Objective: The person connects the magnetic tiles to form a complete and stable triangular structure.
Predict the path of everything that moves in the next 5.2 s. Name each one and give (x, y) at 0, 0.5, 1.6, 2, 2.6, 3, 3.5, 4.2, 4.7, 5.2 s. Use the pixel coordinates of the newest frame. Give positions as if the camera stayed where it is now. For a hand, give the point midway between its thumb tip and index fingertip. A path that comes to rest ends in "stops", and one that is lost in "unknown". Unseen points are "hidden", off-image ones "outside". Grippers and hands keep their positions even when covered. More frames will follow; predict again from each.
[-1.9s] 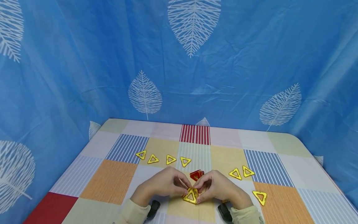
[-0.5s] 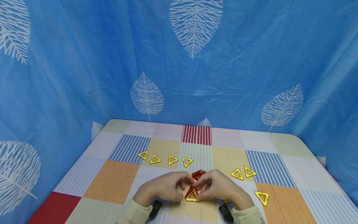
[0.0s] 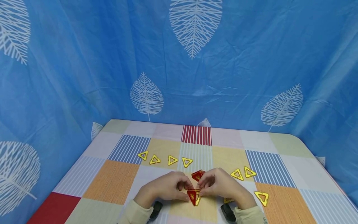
red and yellow magnetic tile assembly: (194, 197) (193, 198) (193, 198) (193, 198) (193, 198) (193, 197) (193, 197) (194, 196) (195, 195) (195, 188)
yellow triangular magnetic tile: (237, 175) (237, 175) (236, 174) (236, 173) (230, 169) (220, 177) (207, 190) (199, 195) (199, 195) (199, 188)
right hand: (201, 192) (228, 175) (240, 176) (239, 175) (233, 171) (223, 178) (210, 190) (201, 194) (199, 194) (197, 190)

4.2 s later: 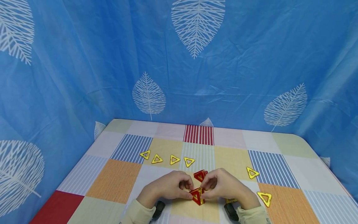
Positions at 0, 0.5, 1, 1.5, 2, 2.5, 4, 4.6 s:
red and yellow magnetic tile assembly: (196, 196) (197, 195) (197, 189) (203, 180) stops
red magnetic tile pyramid: (200, 175) (200, 175) (201, 172) (204, 168) stops
yellow triangular magnetic tile: (201, 196) (201, 195) (201, 188) (208, 179) stops
yellow triangular magnetic tile: (146, 155) (146, 155) (146, 155) (146, 155) (146, 154) (146, 156) (192, 199) (193, 203)
left hand: (193, 196) (194, 195) (193, 191) (187, 185) (153, 155) (149, 156) (194, 202) (193, 205)
right hand: (203, 195) (201, 194) (199, 190) (204, 181) stops

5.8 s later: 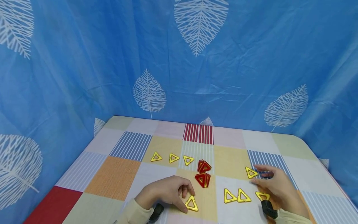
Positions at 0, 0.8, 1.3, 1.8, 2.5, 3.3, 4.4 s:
yellow triangular magnetic tile: (251, 173) (250, 171) (239, 166) (220, 178) (206, 195) (199, 198) (196, 196)
left hand: (191, 205) (192, 205) (191, 205) (192, 204) (192, 203) (194, 201) (188, 188)
right hand: (254, 173) (254, 172) (242, 167) (224, 179) (209, 195) (203, 199) (198, 199)

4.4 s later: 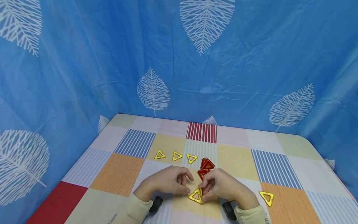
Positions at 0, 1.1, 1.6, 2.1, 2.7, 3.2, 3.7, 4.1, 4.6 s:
yellow triangular magnetic tile: (160, 155) (160, 155) (160, 154) (176, 162) (193, 187) (196, 190) (196, 191) (196, 190) (195, 198)
left hand: (192, 186) (160, 156) (161, 155) (177, 162) (193, 189) (196, 193) (197, 194) (198, 195) (198, 198)
right hand: (202, 197) (203, 197) (203, 197) (202, 197) (202, 197) (202, 196) (201, 196) (205, 194) (210, 191)

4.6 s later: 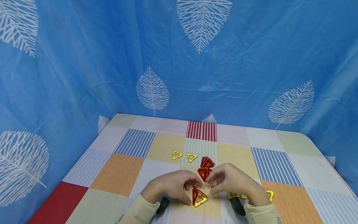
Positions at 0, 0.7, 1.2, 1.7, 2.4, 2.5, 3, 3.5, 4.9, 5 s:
yellow triangular magnetic tile: (200, 198) (198, 196) (198, 195) (199, 195) (200, 195) (200, 195) (200, 195) (200, 196) (203, 186) (204, 186)
yellow triangular magnetic tile: (195, 197) (194, 196) (194, 196) (195, 196) (196, 195) (196, 195) (197, 196) (197, 196) (201, 186) (201, 186)
yellow triangular magnetic tile: (232, 195) (232, 193) (233, 193) (231, 189) (219, 192) (216, 194) (206, 195) (203, 195) (208, 185) (208, 185)
left hand: (198, 197) (196, 197) (196, 196) (197, 196) (197, 196) (197, 196) (198, 196) (199, 196) (179, 157) (179, 157)
right hand: (210, 190) (233, 192) (236, 198) (235, 192) (223, 194) (220, 195) (209, 196) (204, 196) (204, 188) (204, 188)

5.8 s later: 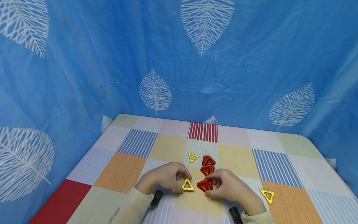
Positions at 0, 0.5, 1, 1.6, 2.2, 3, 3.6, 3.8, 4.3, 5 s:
red and yellow magnetic tile assembly: (208, 170) (211, 170) stops
yellow triangular magnetic tile: (205, 185) (211, 186) (221, 183) (222, 182) (221, 182) (221, 182) (221, 182) (221, 182) hidden hidden
yellow triangular magnetic tile: (203, 185) (208, 186) (219, 183) (221, 182) (220, 182) (220, 182) (220, 182) (220, 182) hidden hidden
yellow triangular magnetic tile: (210, 184) (215, 185) (225, 182) (226, 181) (224, 181) (224, 181) (224, 181) (224, 181) hidden hidden
yellow triangular magnetic tile: (187, 185) (191, 192) (191, 192) (192, 191) (190, 192) (190, 192) (190, 188) (190, 188) stops
yellow triangular magnetic tile: (193, 157) (193, 157) (193, 157) (193, 157) (193, 157) (192, 157) (195, 157) (199, 162) (203, 175) (199, 185)
right hand: (206, 188) (211, 188) (221, 187) (223, 183) (199, 158) (195, 159) (197, 159) (201, 163) (205, 177) (202, 184)

